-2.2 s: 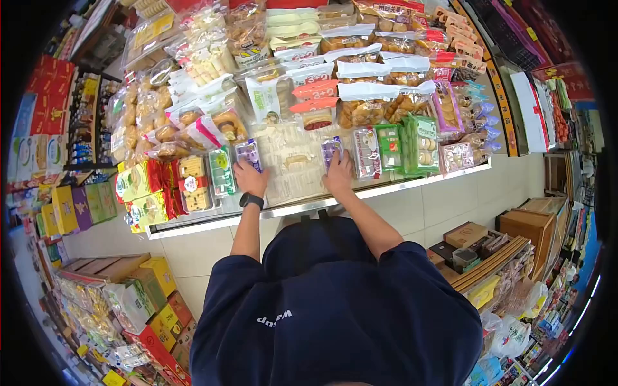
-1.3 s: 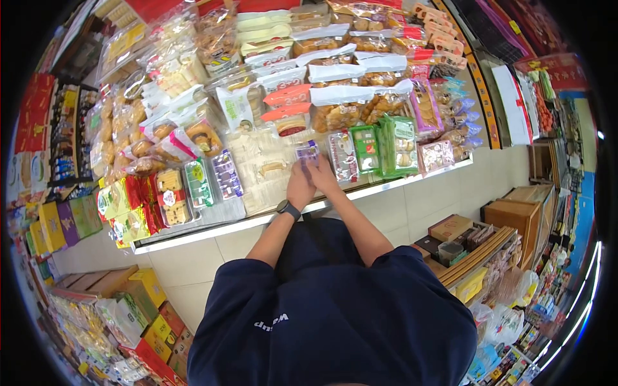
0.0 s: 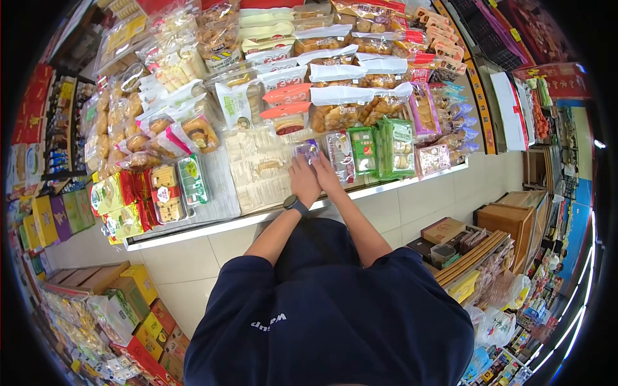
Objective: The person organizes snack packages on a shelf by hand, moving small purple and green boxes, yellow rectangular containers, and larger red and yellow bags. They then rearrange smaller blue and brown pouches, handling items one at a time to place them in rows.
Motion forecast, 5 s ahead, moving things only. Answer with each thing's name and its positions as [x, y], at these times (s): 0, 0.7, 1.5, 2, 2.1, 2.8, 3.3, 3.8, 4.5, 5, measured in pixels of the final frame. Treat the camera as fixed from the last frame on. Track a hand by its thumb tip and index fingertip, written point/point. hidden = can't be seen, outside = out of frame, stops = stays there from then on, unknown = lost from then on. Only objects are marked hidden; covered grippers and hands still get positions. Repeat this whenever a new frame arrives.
small green snack box: [192, 179] [188, 181] [278, 170] [277, 177] [277, 177] [277, 177] hidden hidden hidden hidden
small green snack box: hidden hidden [193, 180] [193, 180] [193, 180] [194, 175] [276, 171] [277, 170] [276, 178] hidden
small green snack box: hidden hidden hidden hidden hidden hidden [195, 184] [195, 184] [202, 179] [275, 170]
left hand: [317, 172]/[299, 153] [206, 180]/[189, 174] [292, 179]/[270, 163] [261, 177]/[239, 168] [226, 178]/[206, 171] [209, 176]/[189, 169] [290, 181]/[267, 164] [293, 174]/[270, 161] [216, 179]/[197, 175] [292, 179]/[268, 164]
right hand: [313, 158]/[319, 153] [303, 173]/[318, 154] [304, 177]/[320, 157] [303, 182]/[318, 159] stops

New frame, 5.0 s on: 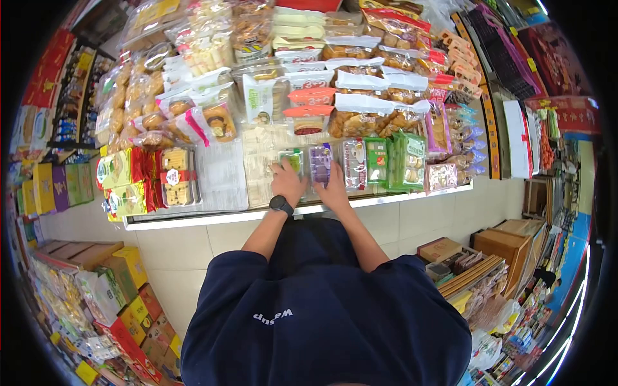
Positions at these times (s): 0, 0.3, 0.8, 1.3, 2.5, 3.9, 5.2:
clear container of spotted yellow cakes: [177, 177] [177, 177] [177, 177] [177, 176] [260, 172] hidden hidden
clear container of orange-yellow cakes: hidden hidden hidden hidden [176, 173] [257, 168] [260, 172]
left hand: [306, 179]/[284, 161] [308, 177]/[283, 158] [308, 174]/[282, 156] [199, 176]/[171, 165] [194, 188]/[171, 175] [253, 182]/[242, 167] [251, 184]/[242, 171]
right hand: [315, 184]/[334, 160] [316, 181]/[337, 160] [316, 176]/[337, 156] [260, 179]/[273, 155] [254, 178]/[278, 161] [260, 167]/[271, 164] [263, 171]/[272, 171]

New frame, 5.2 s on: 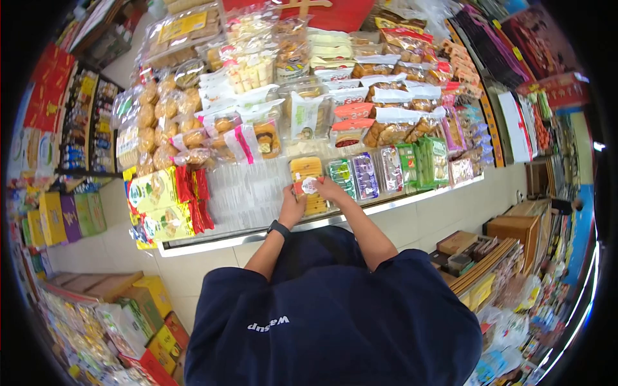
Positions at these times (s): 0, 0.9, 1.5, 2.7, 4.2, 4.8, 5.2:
red and yellow Pia cake bag: [156, 189] [156, 189] [154, 192] [271, 191] hidden hidden hidden
red and yellow Pia cake bag: [169, 223] [169, 223] [169, 223] [169, 223] [273, 187] stops
left hand: [304, 196]/[292, 184] [270, 214]/[265, 205] [157, 200]/[159, 200] [220, 192]/[222, 198] [261, 187]/[256, 191] [168, 195]/[179, 201] [173, 209]/[175, 211]
right hand: [312, 183]/[317, 182] [323, 196]/[333, 177] [330, 205]/[335, 191] [317, 221]/[318, 202] stops

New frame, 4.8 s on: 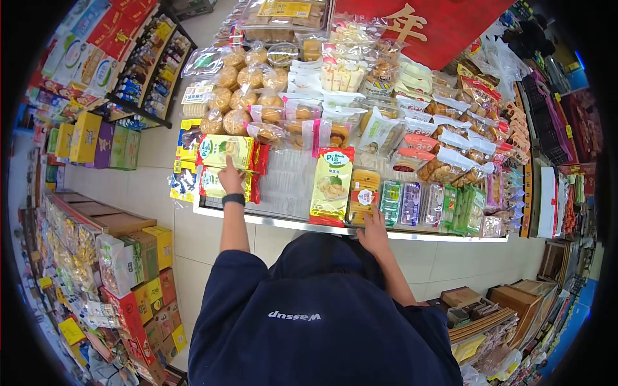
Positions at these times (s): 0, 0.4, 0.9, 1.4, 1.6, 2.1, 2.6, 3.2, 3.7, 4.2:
red and yellow Pia cake bag: [228, 152] [230, 161] [334, 180] stops
red and yellow Pia cake bag: [225, 184] [225, 184] [225, 184] [225, 184] [225, 184] [229, 189] [286, 185] [295, 183] stops
red and yellow Pia cake bag: hidden hidden [236, 155] [236, 155] [236, 155] [236, 155] [236, 155] [236, 156] [229, 176] [218, 171]
left hand: [228, 156]/[236, 166] [228, 171]/[228, 174] [319, 182]/[311, 183] [318, 186]/[313, 183] [254, 187]/[256, 192] [230, 199]/[234, 199] [272, 190]/[273, 189] [247, 165]/[251, 172] [225, 189]/[223, 191] [214, 176]/[201, 171]
right hand: [360, 231]/[366, 213] [360, 231]/[366, 212] [360, 231]/[366, 212] [363, 220]/[367, 210] [361, 202]/[366, 194] [348, 204]/[354, 189] [346, 205]/[347, 192] [347, 203]/[348, 200] stops

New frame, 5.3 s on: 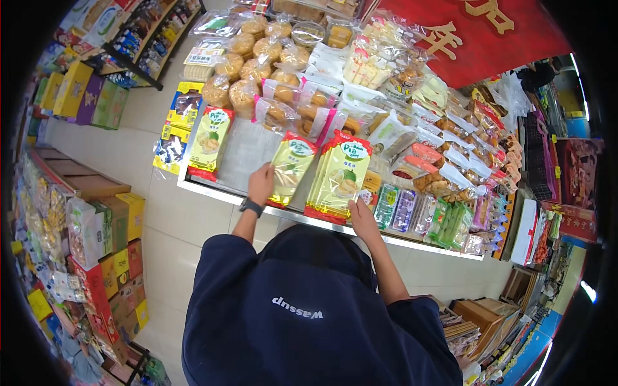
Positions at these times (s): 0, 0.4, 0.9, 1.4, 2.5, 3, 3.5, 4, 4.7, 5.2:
red and yellow Pia cake bag: hidden hidden hidden hidden hidden [342, 173] [332, 182] [322, 181] [302, 180] [261, 165]
red and yellow Pia cake bag: hidden hidden hidden hidden [339, 180] [313, 183] [247, 159] [239, 152] [239, 151] [232, 150]
red and yellow Pia cake bag: [343, 178] [343, 178] [342, 177] [337, 176] [196, 132] stops
red and yellow Pia cake bag: [289, 170] [201, 142] [205, 138] [207, 139] hidden hidden hidden hidden hidden hidden
left hand: [272, 166]/[271, 166] [186, 142]/[186, 145] [191, 135]/[189, 136] [294, 183]/[291, 173] [176, 147]/[180, 145] [294, 199]/[288, 185] [230, 173]/[234, 169] [221, 169]/[226, 166] [224, 171]/[228, 168] [254, 198]/[259, 193]
right hand: [351, 200]/[351, 202] [351, 202]/[349, 200] [350, 202]/[351, 203] [350, 192]/[352, 198] [346, 193]/[348, 191] [323, 195]/[326, 197] [338, 200]/[347, 188] [328, 193]/[338, 191] [314, 194]/[317, 186] [279, 182]/[280, 172]

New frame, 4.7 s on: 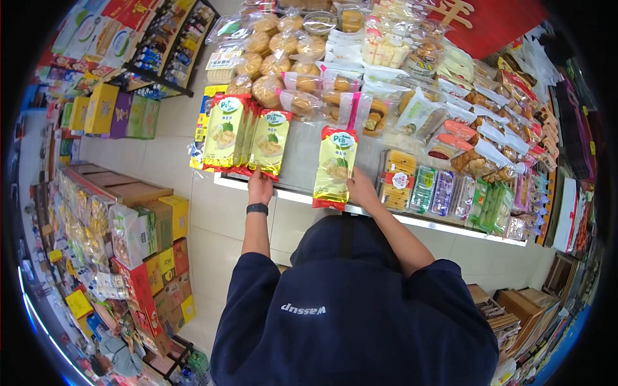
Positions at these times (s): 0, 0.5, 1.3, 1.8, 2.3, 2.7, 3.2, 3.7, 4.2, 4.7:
clear container of spotted yellow cakes: hidden hidden hidden hidden [395, 175] [393, 177] [381, 174] [377, 173] [363, 173] [301, 152]
clear container of orange-yellow cakes: [398, 180] [398, 180] [399, 180] [386, 175] [314, 152] [309, 152] [305, 150] [305, 150] [305, 150] hidden
red and yellow Pia cake bag: [335, 167] [291, 155] [265, 141] stops
left hand: [258, 165]/[262, 162] [287, 188]/[292, 182] [252, 168]/[264, 171] [374, 188]/[369, 178] [303, 167]/[299, 159] [323, 180]/[306, 158] [314, 176]/[309, 152] [315, 176]/[311, 153] [316, 176]/[304, 153] [282, 183]/[279, 181]
right hand: [348, 180]/[350, 173] [310, 170]/[311, 161] [407, 192]/[411, 190] [389, 190]/[395, 189] [371, 184]/[379, 171] [393, 190]/[408, 180] [384, 185]/[393, 180] [377, 184]/[386, 180] [368, 186]/[371, 181] [304, 162]/[309, 159]

